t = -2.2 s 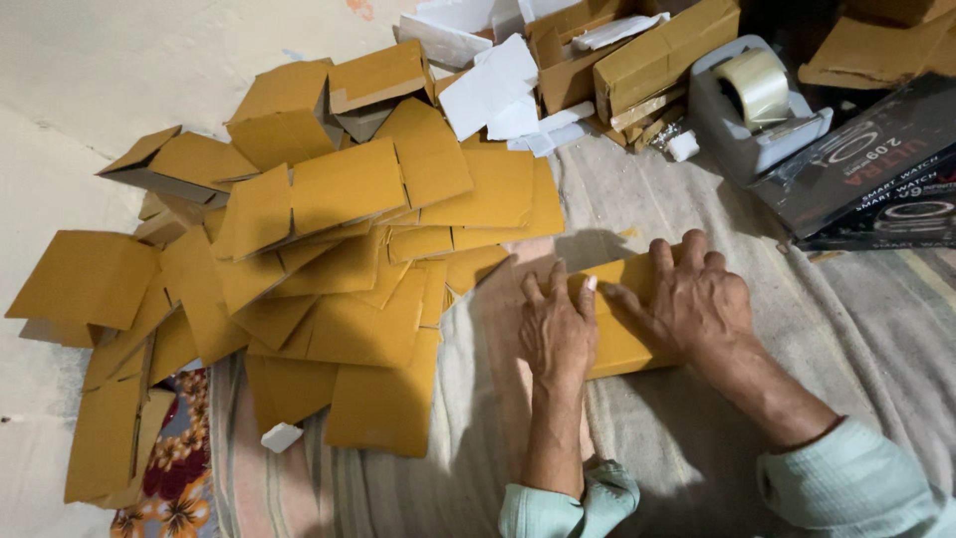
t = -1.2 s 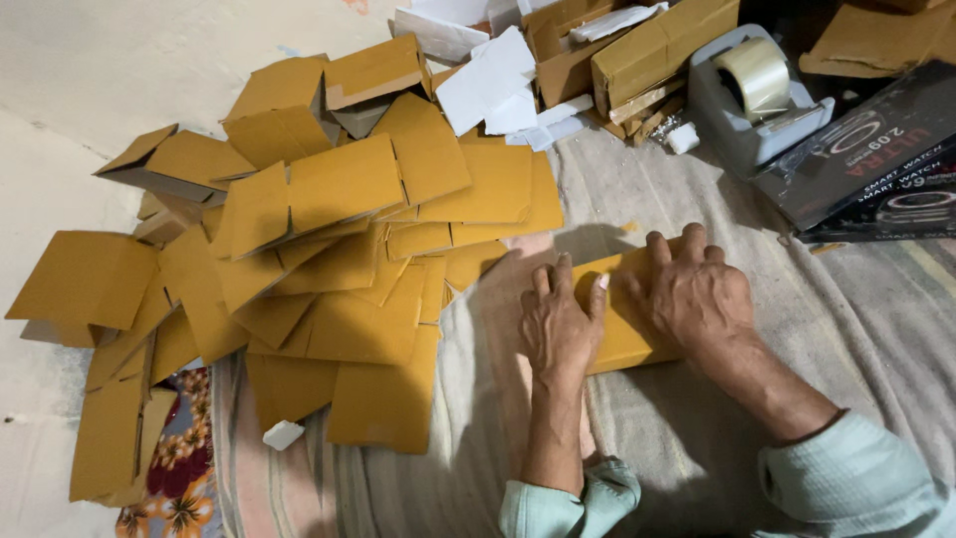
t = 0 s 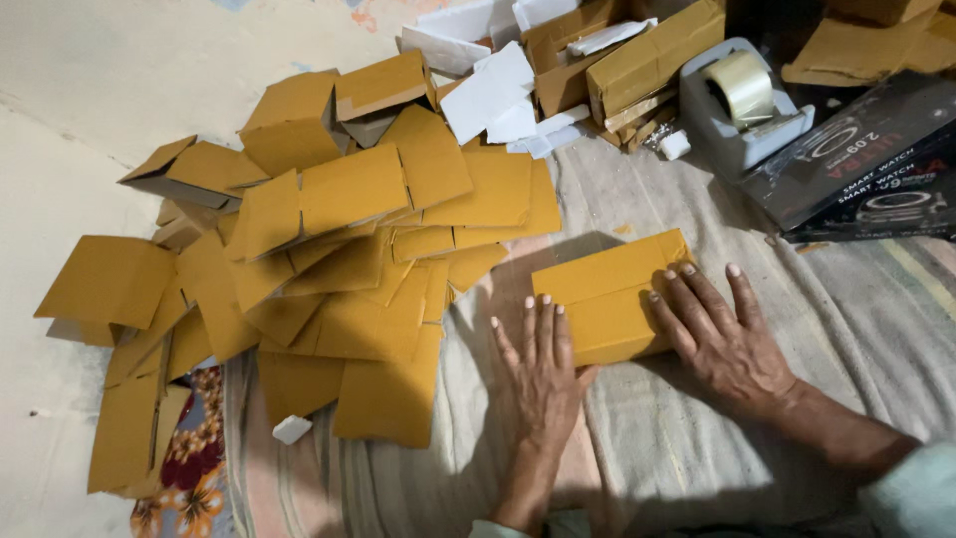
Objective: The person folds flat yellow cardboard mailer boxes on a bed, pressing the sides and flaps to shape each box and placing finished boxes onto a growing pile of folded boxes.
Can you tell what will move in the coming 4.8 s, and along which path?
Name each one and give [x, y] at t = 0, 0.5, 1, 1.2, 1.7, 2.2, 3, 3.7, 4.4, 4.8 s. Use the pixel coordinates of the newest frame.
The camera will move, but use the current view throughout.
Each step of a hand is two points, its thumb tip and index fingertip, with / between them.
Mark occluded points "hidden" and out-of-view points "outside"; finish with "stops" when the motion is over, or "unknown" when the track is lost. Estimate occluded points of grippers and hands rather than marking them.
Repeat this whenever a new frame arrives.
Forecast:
yellow cardboard mailer box: [615, 297] [616, 296] [619, 300] [617, 301] [632, 242] [626, 294] [635, 311] [632, 319] [635, 316] [639, 314]
left hand: [602, 369]/[560, 306] [609, 362]/[563, 308] [565, 298]/[538, 272] [555, 297]/[556, 286] [576, 304]/[539, 257] [570, 321]/[553, 301] [580, 300]/[584, 291] [609, 299]/[586, 271] [590, 296]/[564, 278] [604, 286]/[586, 280]
right hand: [650, 363]/[643, 289] [651, 364]/[658, 284] [656, 278]/[669, 224] [659, 268]/[696, 224] [694, 298]/[680, 225] [677, 309]/[686, 271] [678, 273]/[677, 259] [638, 304]/[653, 257] [658, 284]/[676, 267] [627, 274]/[651, 250]

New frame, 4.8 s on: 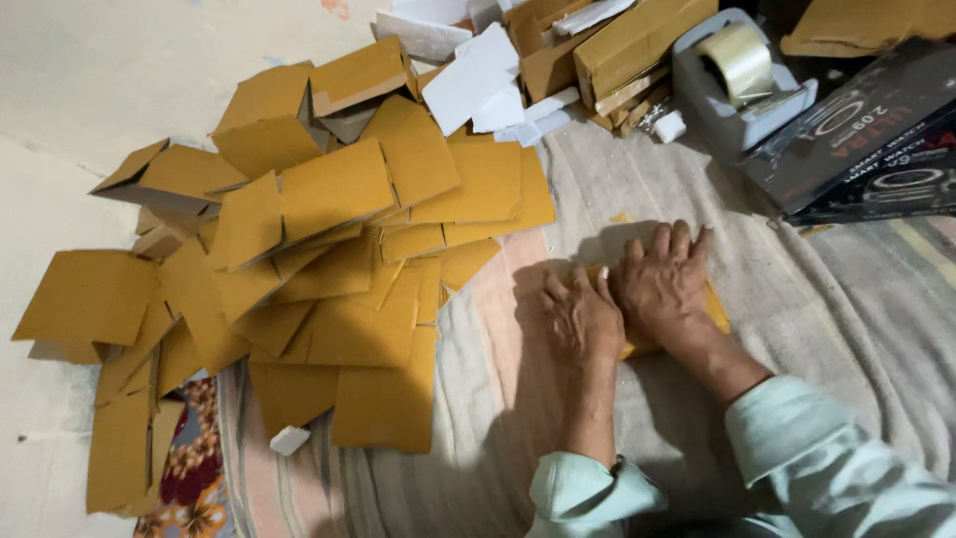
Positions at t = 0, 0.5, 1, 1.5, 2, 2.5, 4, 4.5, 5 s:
left hand: [598, 275]/[578, 270] [611, 277]/[573, 257] [599, 268]/[593, 270] [580, 270]/[576, 274] [596, 278]/[593, 272] [617, 324]/[604, 276] [620, 344]/[578, 288] [605, 308]/[573, 274] [593, 293]/[566, 265]
right hand: [621, 262]/[645, 236] [645, 258]/[666, 225] [609, 277]/[623, 262] [628, 267]/[635, 265] [612, 262]/[624, 260] [621, 326]/[617, 266] [654, 347]/[647, 257] [629, 309]/[638, 253] [619, 289]/[635, 234]

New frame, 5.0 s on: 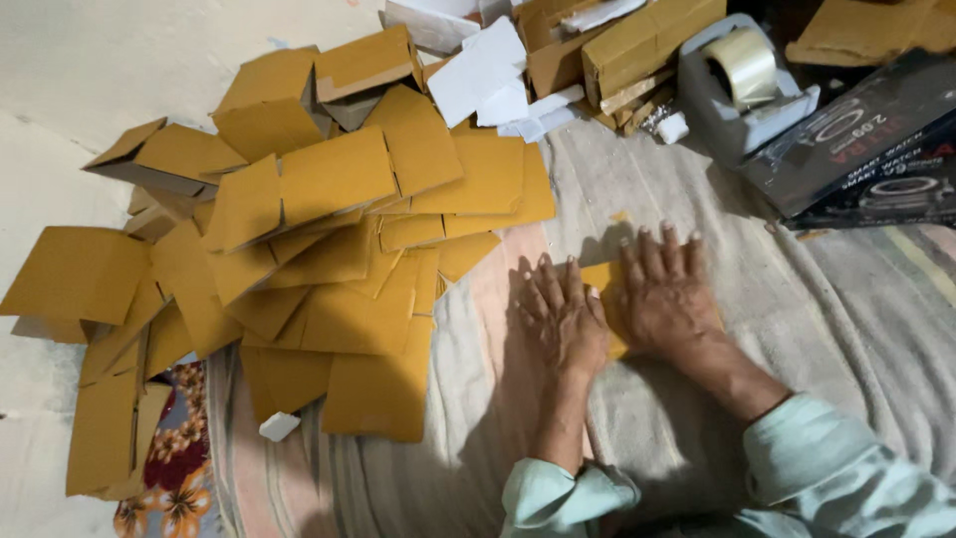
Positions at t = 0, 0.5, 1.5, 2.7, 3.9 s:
left hand: [590, 292]/[564, 263] [579, 297]/[552, 268] [594, 274]/[587, 274] [623, 381]/[566, 307] [502, 238]/[512, 231]
right hand: [616, 289]/[634, 235] [650, 281]/[662, 227] [626, 279]/[630, 268] [681, 289]/[686, 268] [612, 338]/[605, 319]

